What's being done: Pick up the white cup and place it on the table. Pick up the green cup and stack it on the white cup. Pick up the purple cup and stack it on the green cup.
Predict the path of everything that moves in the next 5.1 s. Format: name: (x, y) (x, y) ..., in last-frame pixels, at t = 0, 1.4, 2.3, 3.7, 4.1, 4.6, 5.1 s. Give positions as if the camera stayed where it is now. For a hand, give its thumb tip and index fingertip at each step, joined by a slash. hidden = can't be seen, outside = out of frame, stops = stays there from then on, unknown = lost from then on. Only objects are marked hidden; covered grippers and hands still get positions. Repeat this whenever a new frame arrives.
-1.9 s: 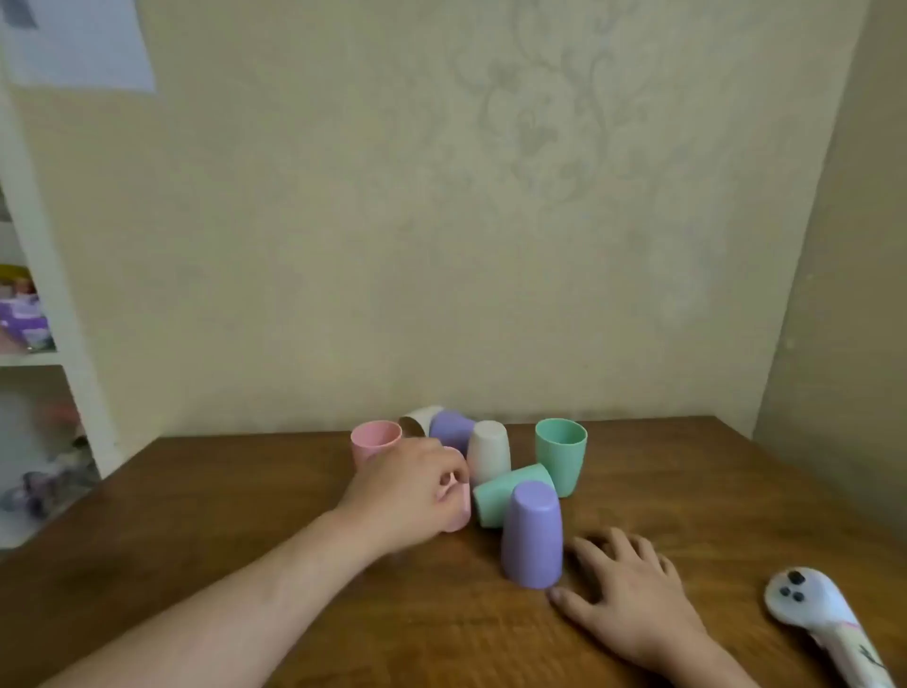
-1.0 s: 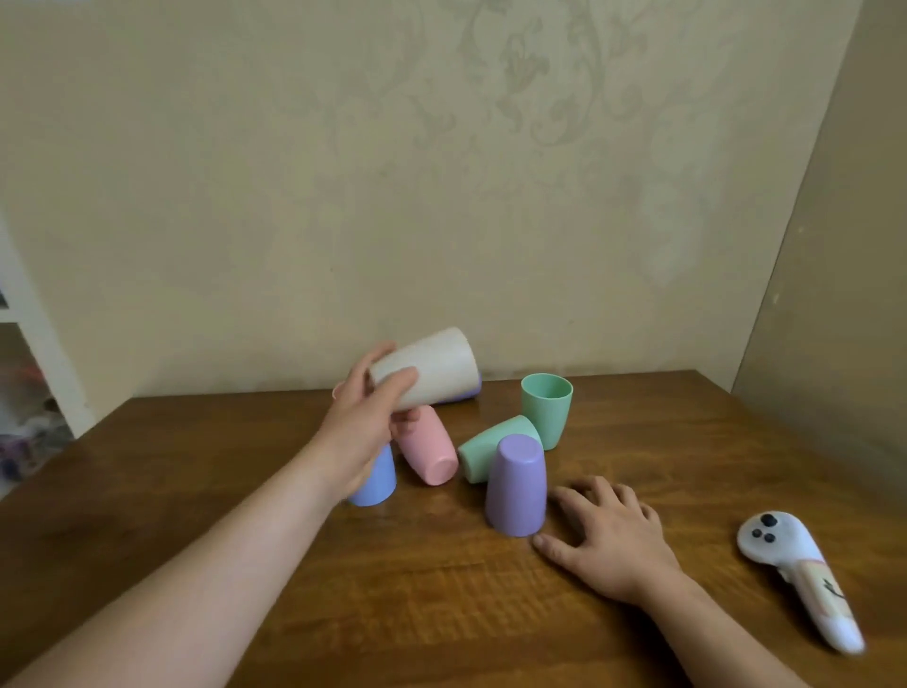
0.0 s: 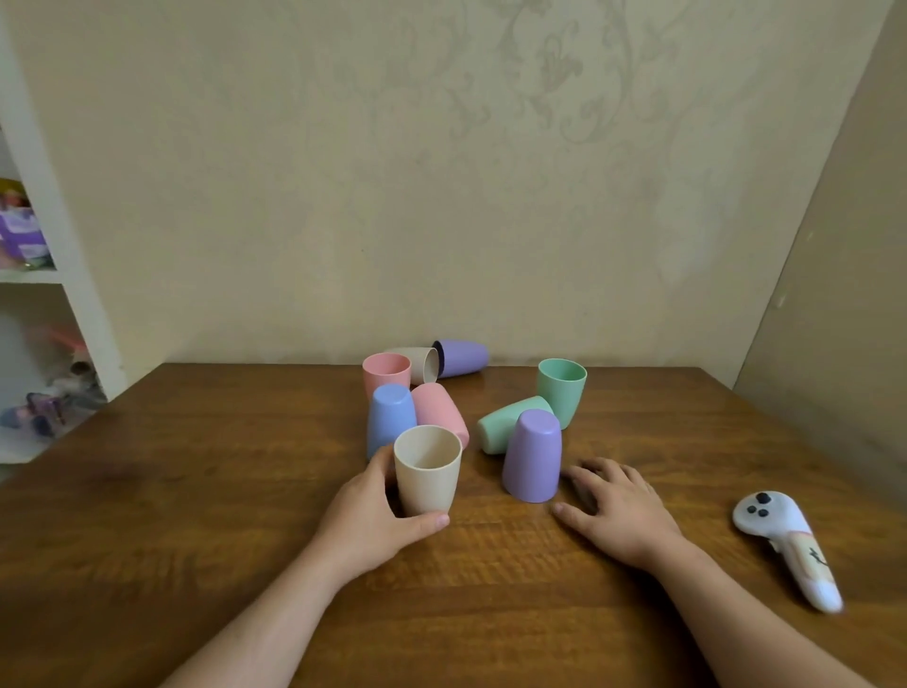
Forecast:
white plastic cup: (427, 471) (438, 457) (427, 474) (440, 474) (439, 478) (488, 481) (500, 467)
green plastic cup: (561, 390) (599, 361) (438, 421) (440, 425) (441, 425) (491, 432) (501, 432)
purple plastic cup: (533, 455) (533, 455) (533, 455) (522, 445) (531, 440) (579, 430) (523, 368)
left hand: (448, 519)/(416, 445) (472, 492)/(431, 428) (469, 491)/(430, 421) (466, 479)/(418, 415) (463, 473)/(421, 416) (520, 485)/(477, 422) (533, 470)/(499, 415)
right hand: (553, 499)/(559, 464) (568, 351)/(615, 336) (420, 453)/(445, 385) (514, 473)/(527, 410) (523, 472)/(541, 411) (547, 448)/(579, 416) (490, 408)/(515, 361)

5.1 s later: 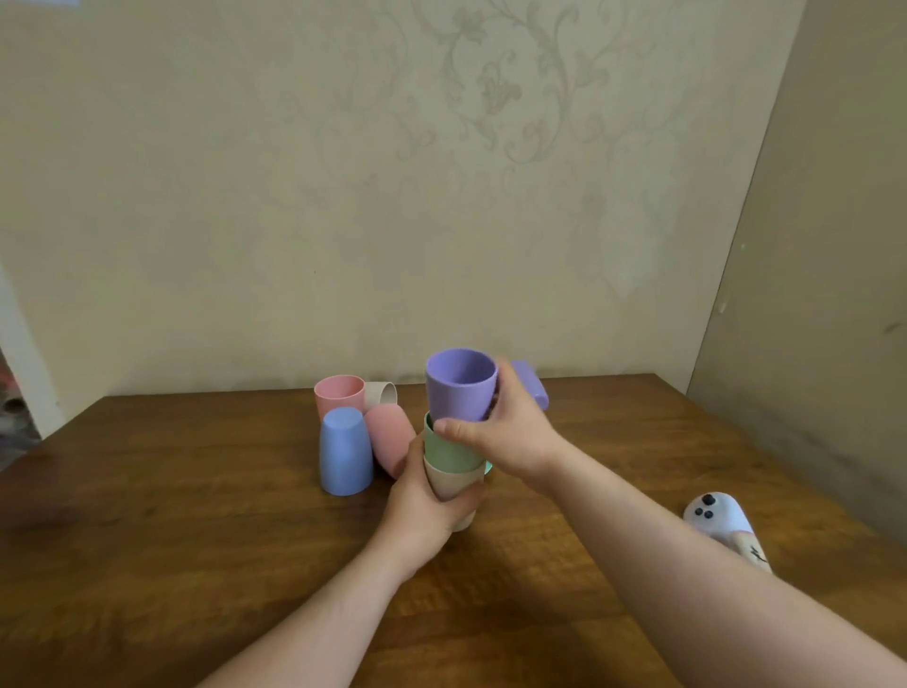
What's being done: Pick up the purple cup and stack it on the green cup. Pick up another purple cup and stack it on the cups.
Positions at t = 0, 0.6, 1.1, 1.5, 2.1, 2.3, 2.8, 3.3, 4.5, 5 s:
white plastic cup: (452, 487) (465, 472) (463, 474) (461, 485) (438, 507) (438, 507) (438, 507) (438, 507) (439, 508) (433, 487)
green plastic cup: (452, 451) (466, 443) (467, 444) (462, 450) (457, 461) (457, 461) (457, 461) (457, 461) (433, 447) (434, 449)
purple plastic cup: (461, 387) (469, 389) (470, 387) (462, 405) (440, 420) (431, 413) (429, 410) (424, 411) (436, 418) (436, 418)
purple plastic cup: (531, 384) (531, 384) (521, 389) (547, 435) (502, 471) (495, 471) (495, 469) (510, 466) (437, 365) (436, 366)
green plastic cup: (458, 429) (458, 429) (458, 429) (458, 429) (458, 429) (458, 429) (458, 429) (458, 429) (458, 429) (490, 458)
left hand: (485, 487)/(451, 433) (492, 476)/(457, 429) (492, 479)/(455, 430) (492, 490)/(449, 441) (490, 429)/(409, 359) (476, 415)/(422, 371) (480, 411)/(418, 363) (466, 421)/(421, 376) (471, 450)/(434, 401) (464, 497)/(424, 436)
right hand: (437, 428)/(463, 379) (534, 386)/(540, 363) (518, 415)/(538, 357) (521, 473)/(567, 409) (480, 523)/(522, 433) (472, 523)/(514, 431) (474, 520)/(516, 432) (486, 512)/(526, 435) (459, 401)/(458, 340) (493, 451)/(499, 451)

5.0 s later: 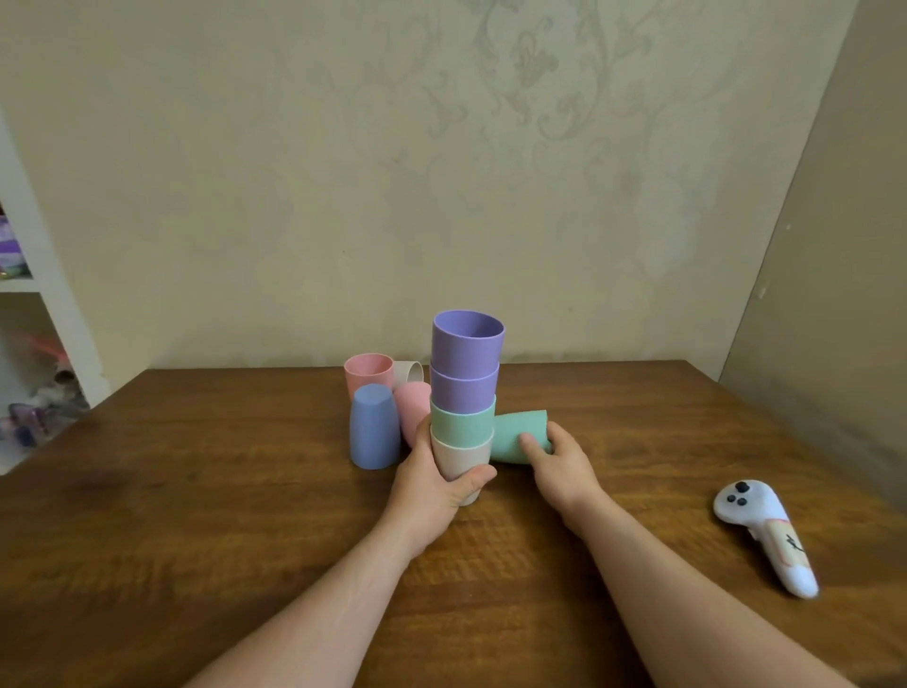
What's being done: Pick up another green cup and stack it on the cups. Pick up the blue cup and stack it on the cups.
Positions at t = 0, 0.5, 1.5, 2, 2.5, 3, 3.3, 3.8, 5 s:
white plastic cup: (461, 464) (462, 463) (467, 471) (467, 471) (467, 471) (474, 471) (480, 470) stops
green plastic cup: (462, 427) (463, 427) (482, 423) (482, 423) (482, 423) (465, 418) (483, 417) stops
purple plastic cup: (463, 393) (463, 393) (463, 393) (463, 393) (472, 383) (463, 397) (486, 390) stops
purple plastic cup: (466, 345) (466, 345) (474, 341) (470, 341) (472, 345) (473, 353) (487, 355) (486, 345) (486, 345)
green plastic cup: (519, 437) (539, 433) (534, 435) (535, 435) (487, 254) (473, 304) (490, 305) stops
blue plastic cup: (374, 427) (374, 427) (374, 427) (374, 427) (374, 427) (374, 427) (374, 427) (376, 432) (352, 350)
left hand: (491, 474)/(453, 414) (494, 470)/(455, 411) (502, 352)/(463, 322) (498, 348)/(453, 321) (501, 371)/(448, 327) (501, 417)/(461, 361) (480, 491)/(478, 421) (343, 438)/(395, 390) (388, 363)/(336, 335)
right hand: (521, 432)/(525, 433) (518, 434)/(557, 374) (510, 440)/(548, 397) (507, 431)/(549, 392) (454, 249)/(500, 208) (437, 375)/(472, 321) (456, 429)/(482, 379) (454, 419)/(485, 370) (454, 419)/(488, 372)

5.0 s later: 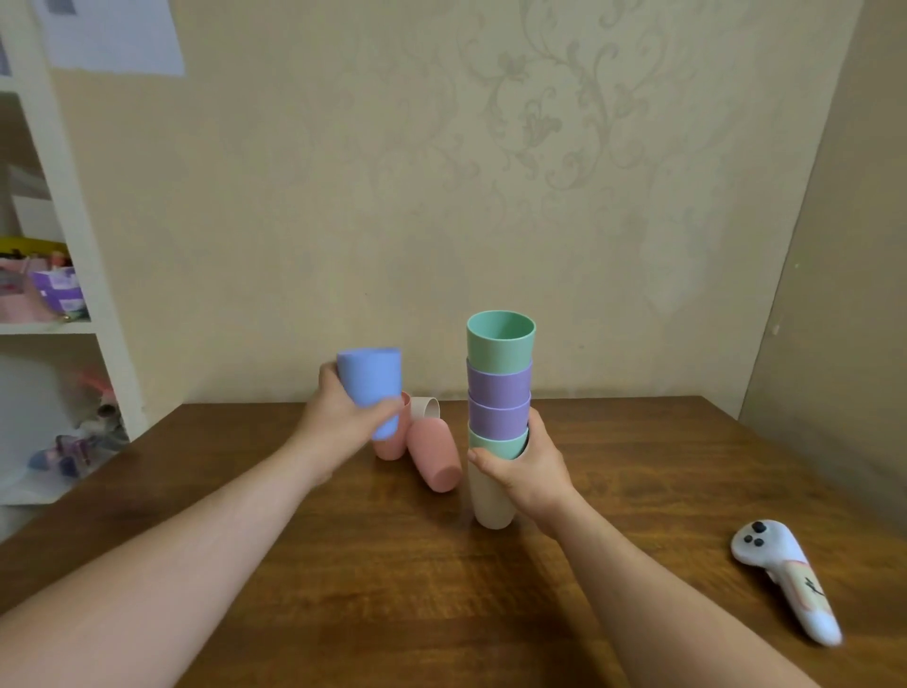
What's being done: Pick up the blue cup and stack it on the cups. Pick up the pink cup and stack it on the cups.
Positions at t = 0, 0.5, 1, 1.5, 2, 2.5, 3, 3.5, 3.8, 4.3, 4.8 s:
white plastic cup: (492, 499) (494, 499) (495, 499) (505, 487) (496, 485) (472, 463) stops
green plastic cup: (497, 447) (498, 448) (498, 448) (498, 449) (497, 447) (494, 440) (479, 444) (476, 443) (475, 442) (472, 430) (468, 430)
purple plastic cup: (499, 421) (499, 421) (499, 421) (499, 421) (499, 421) (499, 421) (486, 403) (484, 404) (484, 403) (479, 393) (477, 392)
blue plastic cup: (373, 387) (504, 275) (507, 304) (488, 296) stops
pink plastic cup: (434, 454) (434, 454) (434, 454) (450, 457) (449, 458) (434, 471) (382, 300) (499, 231) (497, 245) (469, 249) (469, 249)
pink plastic cup: (393, 438) (393, 438) (393, 438) (393, 438) (393, 438) (393, 438) (393, 438) (393, 438) (393, 438) (393, 438) (389, 417)
left hand: (406, 400)/(359, 373) (522, 279)/(469, 227) (494, 312)/(465, 267) (461, 424)/(432, 392) (461, 467)/(438, 407) (457, 486)/(421, 416) (407, 288)/(367, 279) (523, 269)/(492, 237) (523, 281)/(495, 252) (414, 352)/(406, 325) (410, 430)/(355, 390)
right hand: (467, 454)/(500, 408) (467, 455)/(501, 406) (467, 456)/(499, 407) (470, 460)/(500, 408) (467, 459)/(498, 408) (466, 446)/(495, 392) (455, 413)/(482, 379) (453, 408)/(481, 372) (454, 408)/(482, 371) (450, 399)/(479, 365) (449, 397)/(477, 365)

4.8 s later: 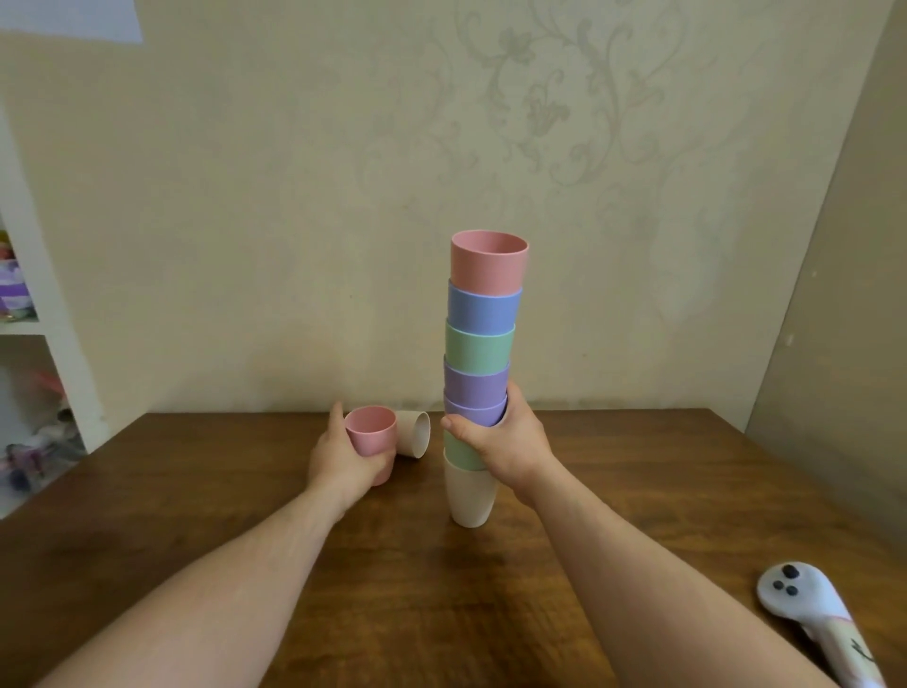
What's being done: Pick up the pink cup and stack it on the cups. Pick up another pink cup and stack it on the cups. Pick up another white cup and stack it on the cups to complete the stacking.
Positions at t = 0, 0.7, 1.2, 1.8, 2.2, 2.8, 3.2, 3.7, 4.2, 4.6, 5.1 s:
white plastic cup: (471, 496) (471, 496) (471, 496) (471, 496) (471, 496) (471, 496) (471, 496) (471, 496) (471, 496) (451, 545) (455, 458)
green plastic cup: (463, 455) (460, 463) (449, 478) (448, 478) (449, 478) (448, 478) (449, 478) (449, 476) (449, 477) (461, 473) (455, 426)
purple plastic cup: (475, 414) (470, 421) (461, 434) (461, 433) (461, 434) (461, 434) (462, 434) (460, 434) (461, 433) (461, 443) (455, 399)
purple plastic cup: (476, 389) (476, 389) (476, 389) (476, 389) (476, 389) (476, 389) (476, 389) (476, 389) (476, 389) (468, 409) (455, 368)
green plastic cup: (479, 352) (479, 352) (479, 352) (479, 352) (479, 352) (479, 352) (479, 352) (479, 352) (479, 352) (461, 360) (455, 335)
blue plastic cup: (483, 312) (483, 312) (483, 312) (483, 312) (483, 312) (483, 312) (483, 312) (483, 312) (483, 312) (459, 319) (456, 296)
pink plastic cup: (489, 262) (489, 262) (489, 262) (489, 262) (489, 262) (489, 262) (489, 262) (489, 262) (489, 262) (460, 266) (457, 257)
pink plastic cup: (373, 440) (353, 227) (449, 162) (460, 199) (460, 199) (460, 199) (460, 199) (460, 199) (460, 199) (463, 211) (459, 216)
white plastic cup: (412, 433) (412, 433) (412, 433) (342, 490) (355, 479) (338, 414) outside (484, 128) (480, 139) (467, 160) (459, 172)
left hand: (398, 450)/(336, 404) (370, 208)/(354, 214) (487, 200)/(434, 172) (308, 484)/(359, 422) (369, 516)/(357, 443) (373, 424)/(335, 408) (425, 75)/outside (502, 188)/(449, 107) (499, 165)/(446, 104) (497, 372)/(407, 278) (477, 449)/(448, 410)
right hand: (442, 419)/(474, 381) (437, 427)/(469, 384) (426, 439)/(460, 391) (428, 440)/(458, 394) (429, 442)/(458, 397) (429, 442)/(458, 398) (428, 442)/(458, 395) (427, 441)/(459, 393) (428, 442)/(460, 395) (430, 488)/(469, 412) (439, 476)/(461, 438)

